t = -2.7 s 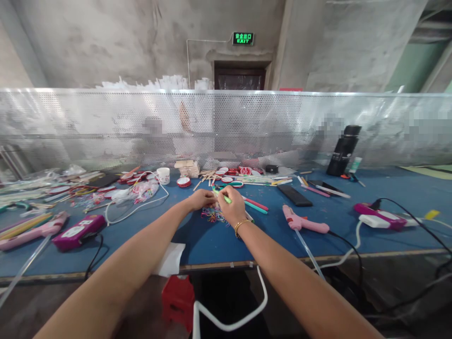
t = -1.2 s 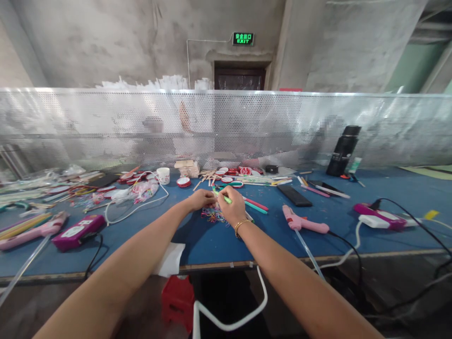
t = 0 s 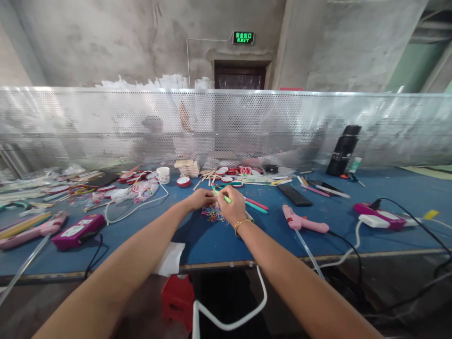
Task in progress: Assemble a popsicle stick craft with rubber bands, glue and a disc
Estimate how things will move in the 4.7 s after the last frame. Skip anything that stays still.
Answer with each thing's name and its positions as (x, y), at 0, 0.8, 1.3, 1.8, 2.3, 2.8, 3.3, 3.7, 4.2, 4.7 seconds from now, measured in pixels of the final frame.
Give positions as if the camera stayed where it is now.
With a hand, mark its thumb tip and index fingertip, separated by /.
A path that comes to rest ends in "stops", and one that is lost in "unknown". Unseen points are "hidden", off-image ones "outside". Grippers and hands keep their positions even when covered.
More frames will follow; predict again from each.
light green marker: (224, 196) (225, 194) (224, 196) (227, 193) (225, 193) (224, 194) (229, 193) (238, 174) (251, 209) (247, 205)
right hand: (221, 194)/(221, 197) (222, 192)/(222, 196) (221, 193)/(221, 197) (224, 190)/(222, 189) (222, 190)/(221, 190) (220, 192)/(219, 193) (224, 189)/(222, 187) (240, 180)/(238, 174) (257, 210)/(258, 214) (250, 209)/(251, 209)

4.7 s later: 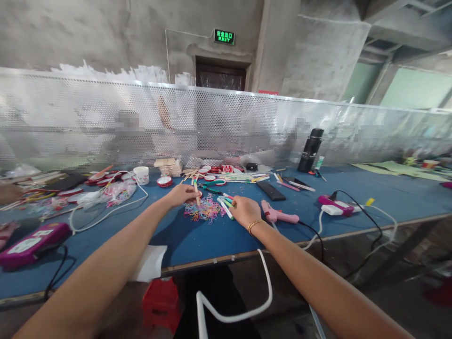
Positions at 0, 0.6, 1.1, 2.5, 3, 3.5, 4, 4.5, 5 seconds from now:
white marker with green end: (225, 207) (225, 207) (222, 202) (214, 193) (210, 197) stops
right hand: (232, 207)/(233, 208) (227, 204)/(230, 207) (229, 208)/(230, 205) (213, 192)/(212, 192) (207, 193)/(206, 197) stops

